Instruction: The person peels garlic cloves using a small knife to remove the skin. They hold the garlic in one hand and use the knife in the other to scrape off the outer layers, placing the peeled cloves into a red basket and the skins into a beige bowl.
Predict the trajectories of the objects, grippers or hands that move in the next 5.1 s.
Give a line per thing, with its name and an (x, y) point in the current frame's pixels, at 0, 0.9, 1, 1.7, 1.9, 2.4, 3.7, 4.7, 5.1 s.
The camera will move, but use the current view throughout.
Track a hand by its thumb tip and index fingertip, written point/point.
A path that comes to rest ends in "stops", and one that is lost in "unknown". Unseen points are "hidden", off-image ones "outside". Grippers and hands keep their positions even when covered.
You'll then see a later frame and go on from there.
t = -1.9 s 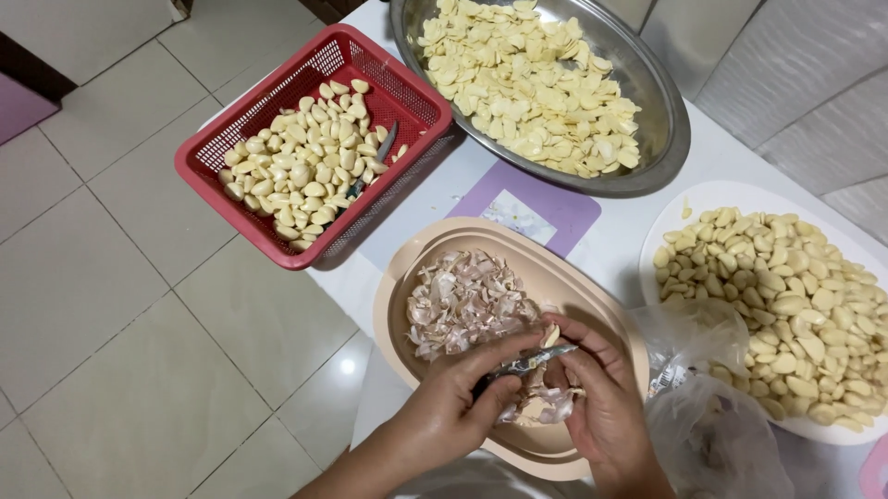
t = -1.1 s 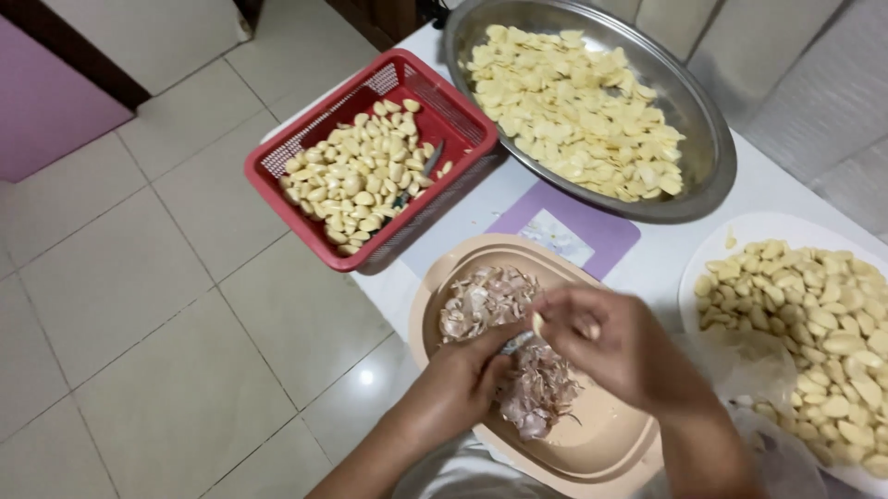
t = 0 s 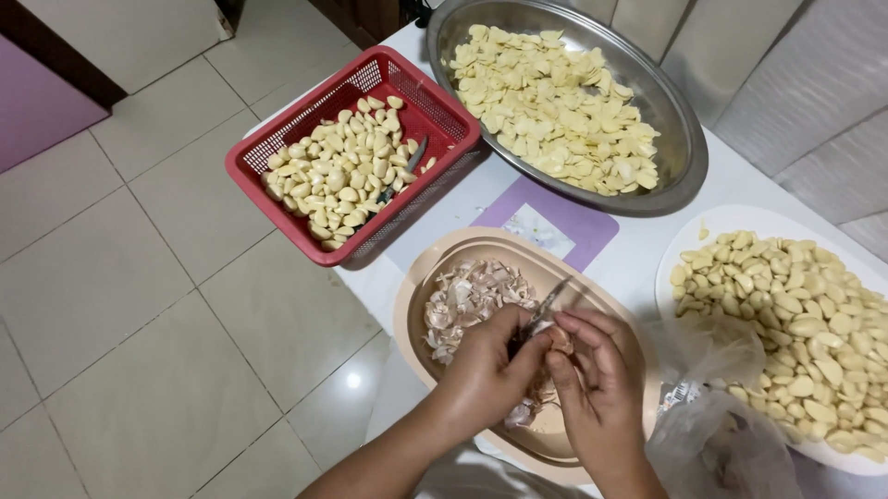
small knife with green handle: (534, 317) (529, 296) (536, 301) (523, 359) (498, 341) (548, 349) (553, 353) (510, 315) (533, 368)
small garlic clove: (558, 338) (550, 337) (559, 345) (563, 356) (563, 361) (569, 350) (564, 360) (560, 354) (559, 343)
left hand: (544, 344)/(545, 337) (542, 310)/(545, 325) (539, 315)/(538, 319) (564, 371)/(570, 355) (550, 355)/(554, 342) (541, 367)/(550, 322) (536, 372)/(566, 337) (509, 337)/(524, 295) (531, 389)/(553, 341)
right hand: (550, 356)/(562, 315) (570, 331)/(556, 318) (575, 334)/(558, 321) (577, 368)/(581, 350) (576, 356)/(573, 338) (585, 347)/(580, 325) (569, 348)/(568, 327) (562, 368)/(563, 328) (571, 361)/(576, 317)

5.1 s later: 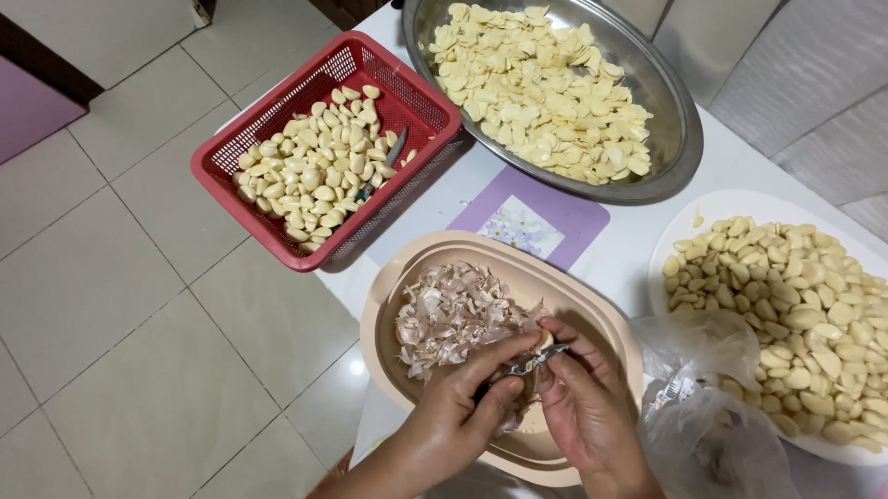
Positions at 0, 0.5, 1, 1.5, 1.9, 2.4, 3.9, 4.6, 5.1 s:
small knife with green handle: (515, 369) (523, 354) (525, 359) (515, 369) (513, 367) (525, 367) (470, 367) (485, 370) (524, 375)
plump garlic clove: hidden hidden hidden hidden hidden hidden hidden (506, 269) (555, 338)
left hand: (513, 391)/(535, 340) (507, 370)/(529, 337) (513, 380)/(537, 348) (512, 390)/(528, 334) (512, 388)/(535, 345) (513, 388)/(536, 354) (473, 349)/(501, 315) (458, 393)/(500, 354) (519, 400)/(537, 338)
right hand: (555, 359)/(561, 312) (556, 357)/(558, 321) (549, 364)/(554, 325) (556, 361)/(562, 308) (549, 361)/(554, 320) (553, 364)/(564, 312) (550, 363)/(556, 330) (519, 293)/(490, 248) (553, 365)/(557, 326)

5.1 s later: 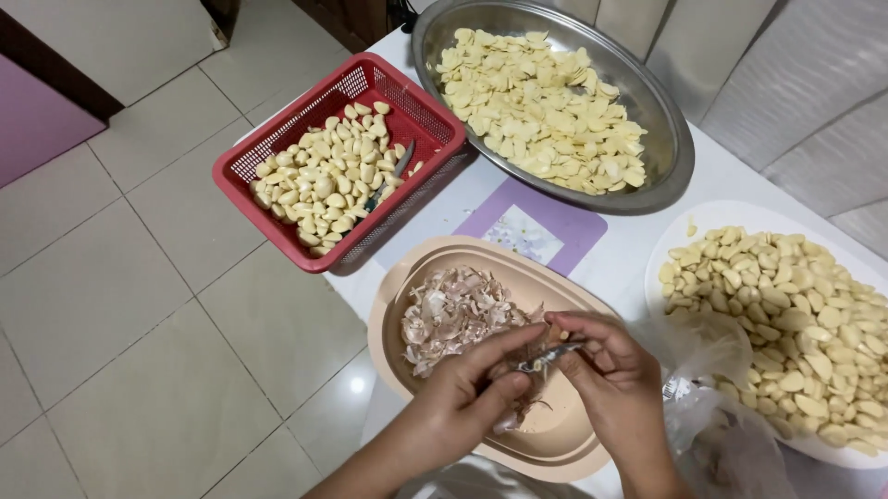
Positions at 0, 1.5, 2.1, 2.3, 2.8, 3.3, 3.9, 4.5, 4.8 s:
small knife with green handle: (529, 363) (518, 356) (520, 347) (526, 356) (504, 378) (486, 363) (524, 360) (524, 353) (528, 349)
left hand: (524, 386)/(541, 329) (515, 375)/(535, 322) (516, 366)/(539, 331) (522, 377)/(539, 327) (514, 352)/(540, 323) (487, 338)/(503, 300) (518, 378)/(545, 338) (520, 361)/(540, 325) (522, 359)/(540, 325)
right hand: (556, 359)/(560, 322) (546, 359)/(550, 327) (547, 363)/(553, 336) (549, 359)/(553, 331) (549, 354)/(550, 327) (579, 340)/(573, 319) (549, 358)/(545, 323) (547, 347)/(549, 322) (545, 350)/(559, 321)

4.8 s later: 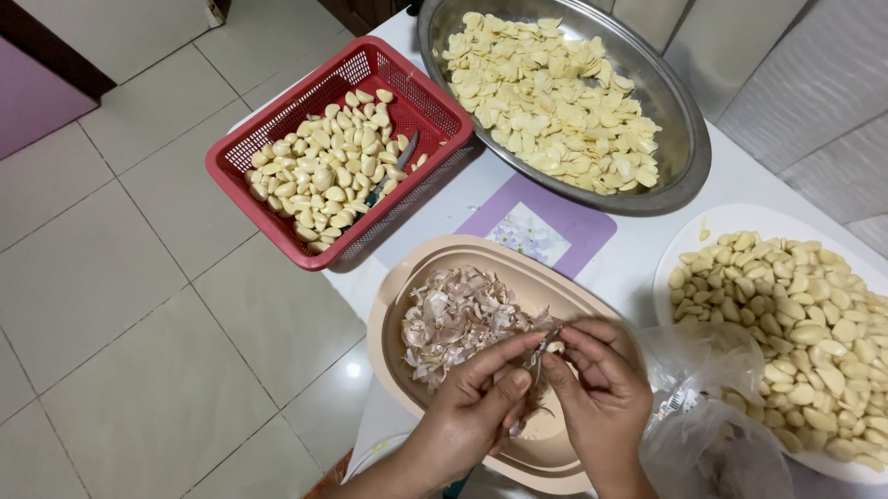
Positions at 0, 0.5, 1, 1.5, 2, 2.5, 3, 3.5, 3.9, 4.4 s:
small knife with green handle: (529, 363) (491, 354) (521, 374) (522, 374) (522, 372) (493, 338) (530, 378) (525, 374) (507, 356) (511, 403)
plump garlic clove: (555, 347) (575, 335) (552, 350) (549, 352) (556, 348) (559, 350) (551, 347) (554, 353) (561, 339) (384, 187)
left hand: (522, 375)/(543, 337) (491, 344)/(502, 302) (520, 394)/(539, 344) (519, 398)/(540, 348) (514, 377)/(541, 341) (490, 349)/(503, 310) (520, 400)/(540, 339) (519, 393)/(549, 354) (501, 375)/(512, 323) (497, 419)/(525, 367)
right hand: (547, 362)/(563, 332) (574, 349)/(577, 319) (549, 372)/(553, 334) (545, 375)/(549, 336) (552, 368)/(558, 330) (560, 367)/(567, 324) (559, 369)/(556, 328) (553, 376)/(565, 352) (569, 353)/(566, 319) (467, 220)/(464, 142)

